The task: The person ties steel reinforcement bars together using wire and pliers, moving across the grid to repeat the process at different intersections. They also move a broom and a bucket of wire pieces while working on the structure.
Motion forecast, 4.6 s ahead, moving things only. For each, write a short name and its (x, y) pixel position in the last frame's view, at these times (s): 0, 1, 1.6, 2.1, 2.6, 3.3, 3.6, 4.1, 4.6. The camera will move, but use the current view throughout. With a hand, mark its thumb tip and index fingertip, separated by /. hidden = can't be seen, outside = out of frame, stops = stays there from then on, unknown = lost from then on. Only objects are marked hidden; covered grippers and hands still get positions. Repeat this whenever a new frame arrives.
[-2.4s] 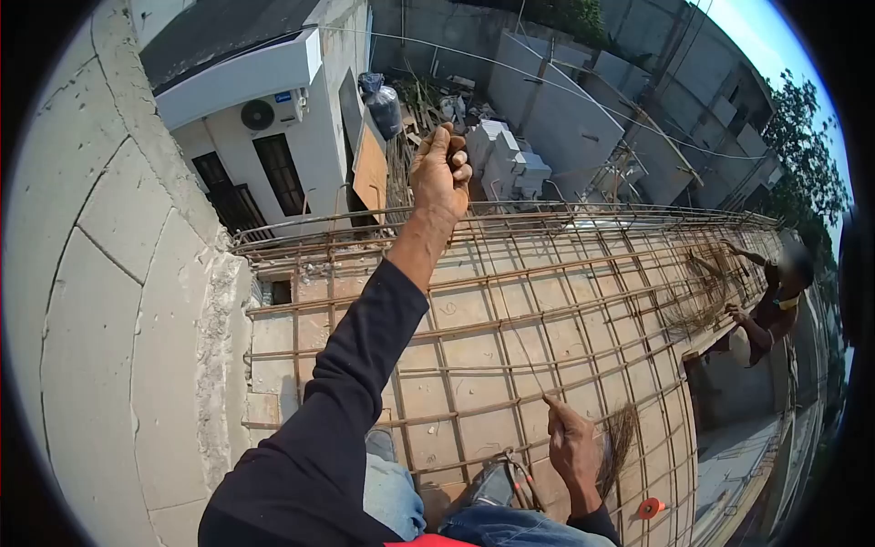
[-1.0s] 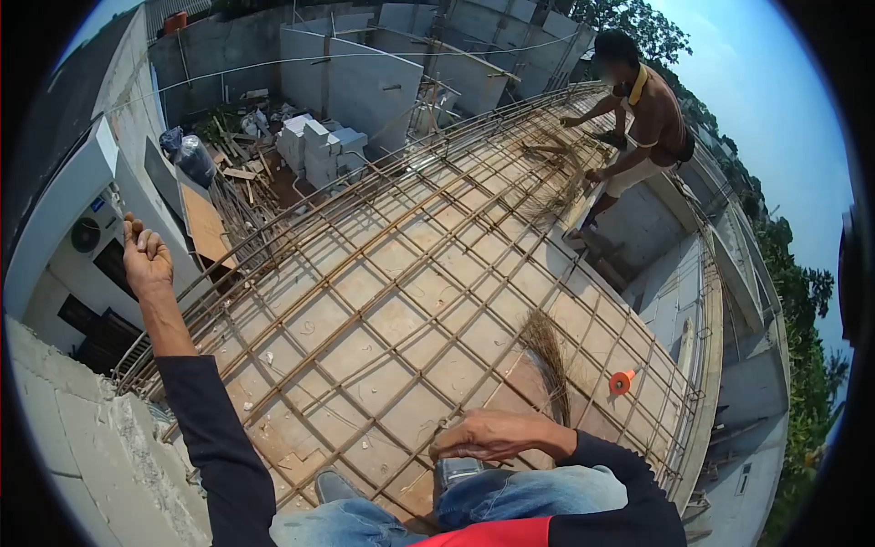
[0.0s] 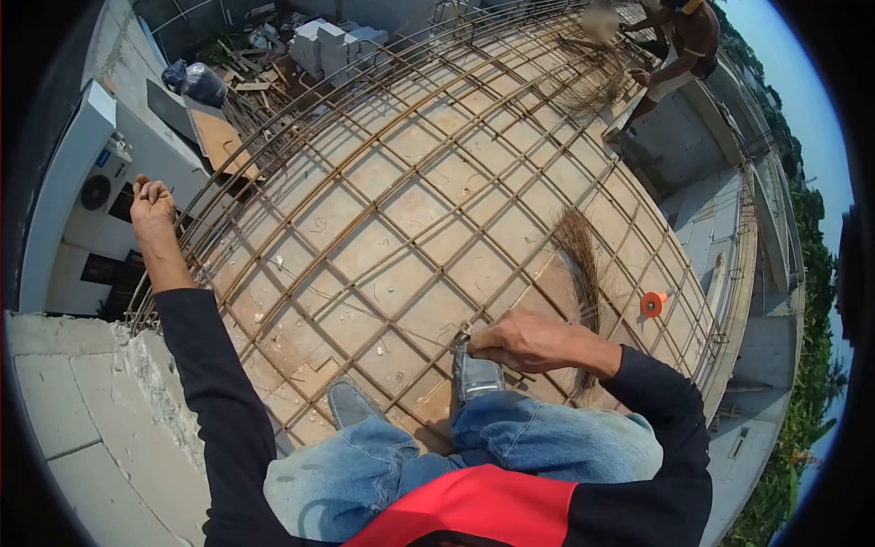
long thin tie wire strand: (321, 294) (333, 335) (330, 310) (374, 231) (316, 318) (360, 223) (456, 206) (377, 218) (315, 265)
left hand: (138, 182)/(142, 177) (136, 199)/(145, 196) (142, 206)/(149, 205) (143, 226)/(150, 228) (160, 236)/(166, 246) (209, 207)/(190, 222) (372, 211)/(373, 182) (271, 94)/(310, 74) (190, 177)/(205, 169)
right hand: (487, 359)/(486, 349) (534, 345)/(526, 342) (531, 334)/(528, 338) (554, 269)/(550, 272) (524, 349)/(527, 348) (562, 268)/(552, 265) (579, 231)/(564, 223) (428, 285)/(410, 273) (404, 339)/(400, 346)

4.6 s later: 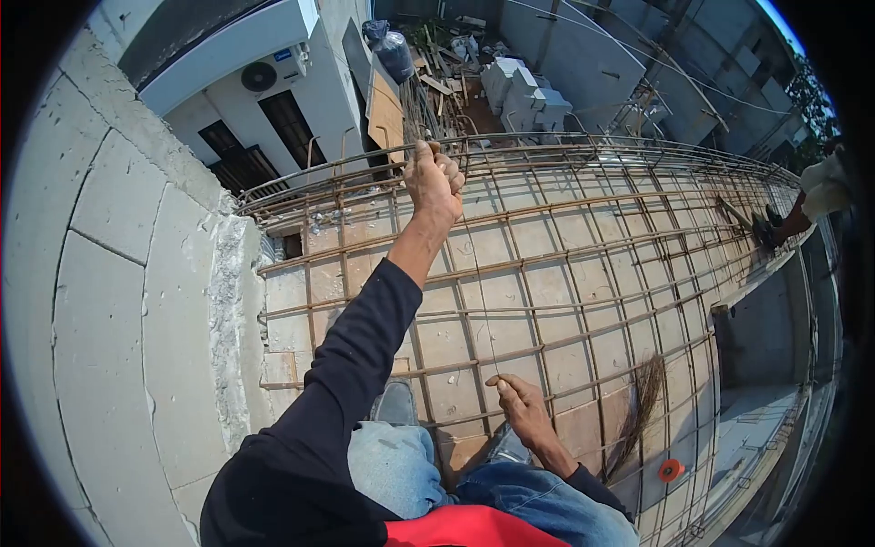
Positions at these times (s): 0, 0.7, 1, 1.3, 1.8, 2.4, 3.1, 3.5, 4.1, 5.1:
long thin tie wire strand: (480, 284) (445, 275) (447, 288) (453, 297) (479, 289) (487, 285) (430, 331) (493, 282) (425, 354) (424, 374)
left hand: (415, 139)/(433, 143) (326, 103)/(341, 94) (310, 101)/(326, 100) (317, 112)/(322, 111) (323, 115)/(329, 109) (314, 127)/(331, 119) (298, 118)/(308, 111) (295, 118)/(308, 113) (264, 132)/(276, 126) (258, 159)/(270, 156)
right hand: (503, 384)/(492, 387) (502, 405)/(496, 404) (512, 407)/(508, 400) (517, 404)/(513, 394) (569, 388)/(568, 377) (574, 388)/(575, 376) (597, 423)/(587, 427) (632, 428)/(606, 434) (616, 447)/(604, 445) (596, 461)/(591, 457)

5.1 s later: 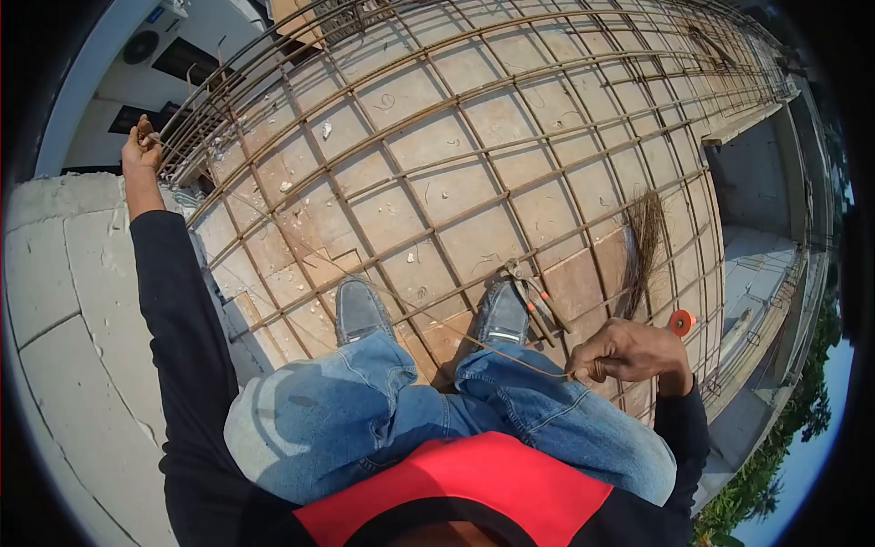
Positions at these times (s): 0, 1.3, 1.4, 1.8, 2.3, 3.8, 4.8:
long thin tie wire strand: (358, 276) (309, 286) (300, 288) (440, 110) (414, 185) (393, 182) (452, 82)

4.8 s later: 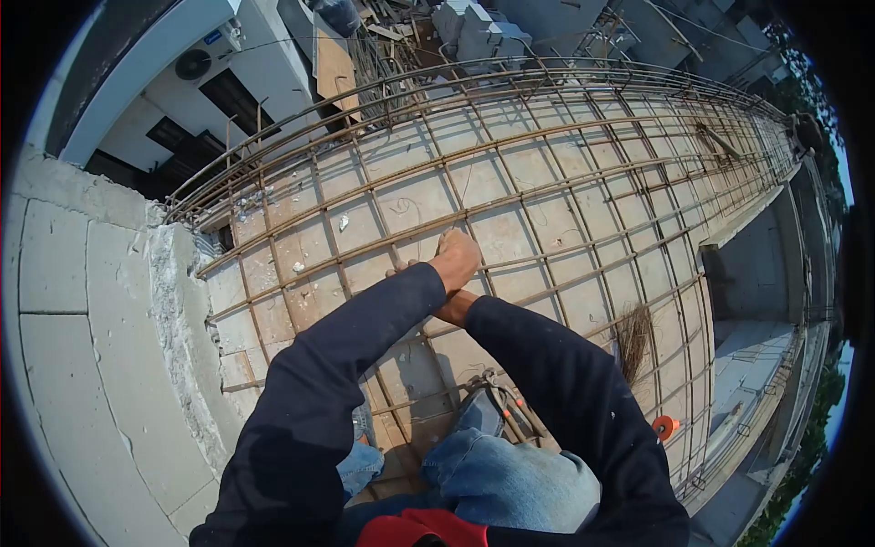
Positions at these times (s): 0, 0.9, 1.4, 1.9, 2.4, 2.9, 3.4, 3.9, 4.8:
pliers with orange-banded handles: (509, 403) (509, 403) (511, 402) (501, 409) (411, 283) (399, 286) (422, 301) (427, 319) (418, 321)
long thin tie wire strand: (462, 198) (366, 336) (444, 337) (446, 346) (441, 343) (448, 337) (429, 332) hidden hidden
left hand: (458, 263)/(454, 265) (230, 353)/(225, 349) (399, 301)/(382, 297) (409, 296)/(413, 297) (409, 296)/(413, 296) (413, 293)/(419, 295) (405, 308)/(396, 292) (449, 312)/(451, 306) (442, 331)/(437, 318)
right hand: (405, 299)/(392, 282) (478, 308)/(489, 300) (506, 433)/(527, 414) (543, 451)/(534, 443) (442, 303)/(456, 295) (430, 299)/(443, 289) (450, 320)/(462, 310) (442, 352)/(463, 324) (407, 345)/(439, 351)

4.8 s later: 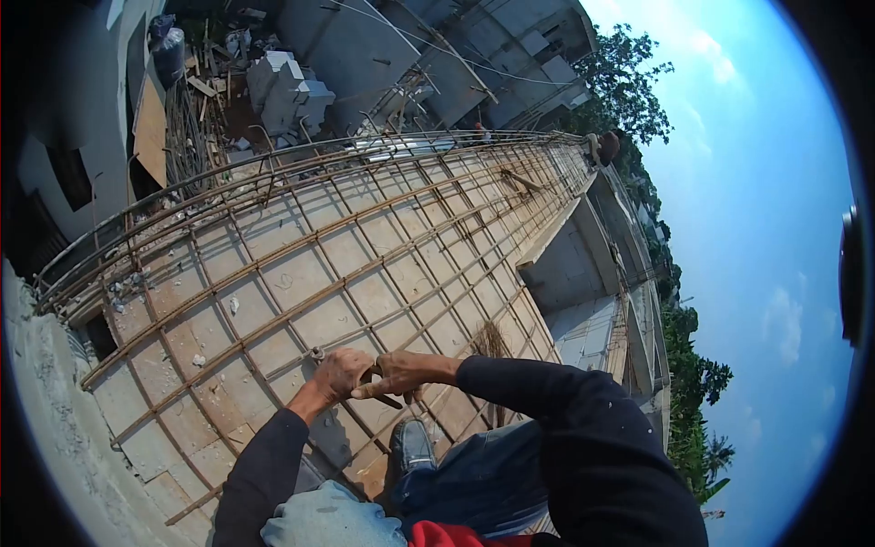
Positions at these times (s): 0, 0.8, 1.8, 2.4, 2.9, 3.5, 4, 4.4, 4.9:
pliers with orange-banded handles: (358, 377) (357, 367) (359, 376) (380, 375) (379, 366) (385, 379) (376, 358) (374, 338) (304, 322)
long thin tie wire strand: hidden hidden (411, 401) (433, 378) (444, 336) (414, 395) (406, 382) (421, 325) (439, 314)
left hand: (373, 381)/(365, 372) (370, 361)/(363, 350) (353, 392)/(354, 353) (351, 355)/(352, 357) (327, 336)/(348, 354) (343, 344)/(357, 356) (350, 339)/(347, 339) (337, 326)/(322, 310) (254, 303)/(254, 283)
right hand: (369, 397)/(389, 393) (360, 385)/(365, 357) (382, 380)/(378, 400) (415, 389)/(411, 427) (397, 386)/(392, 370) (395, 359)/(386, 390) (400, 408)/(384, 397) (463, 320)/(447, 311) (493, 314)/(486, 309)

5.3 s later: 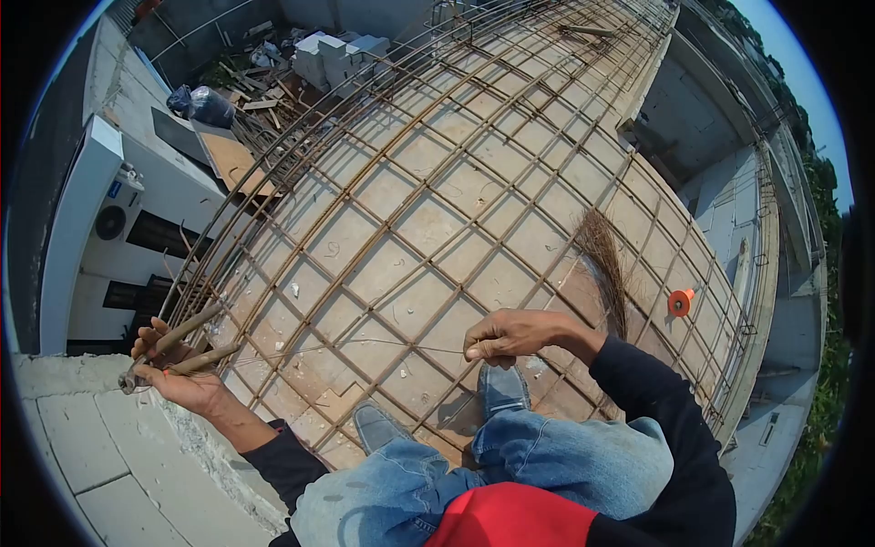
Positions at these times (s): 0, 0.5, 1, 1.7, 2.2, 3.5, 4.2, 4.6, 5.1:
pliers with orange-banded handles: (175, 356) (372, 305) (488, 274) (517, 292) (517, 292) hidden hidden hidden hidden
long thin tie wire strand: (362, 342) (367, 375) (337, 399) (186, 433) (355, 381) (322, 454) stops
left hand: (137, 371)/(142, 340) (321, 283)/(359, 247) (247, 296)/(276, 304) (192, 163)/(196, 149) (312, 415)/(322, 410) (332, 458)/(334, 451) (327, 451)/(332, 449) (335, 446)/(339, 445) (329, 452)/(335, 451)
right hand: (472, 358)/(469, 349) (395, 340)/(393, 359) (510, 279)/(510, 298) (344, 120)/(322, 77) (446, 302)/(433, 306) (288, 438)/(290, 440) (295, 449)/(292, 449) (297, 441)/(291, 443) (300, 452)/(298, 450)

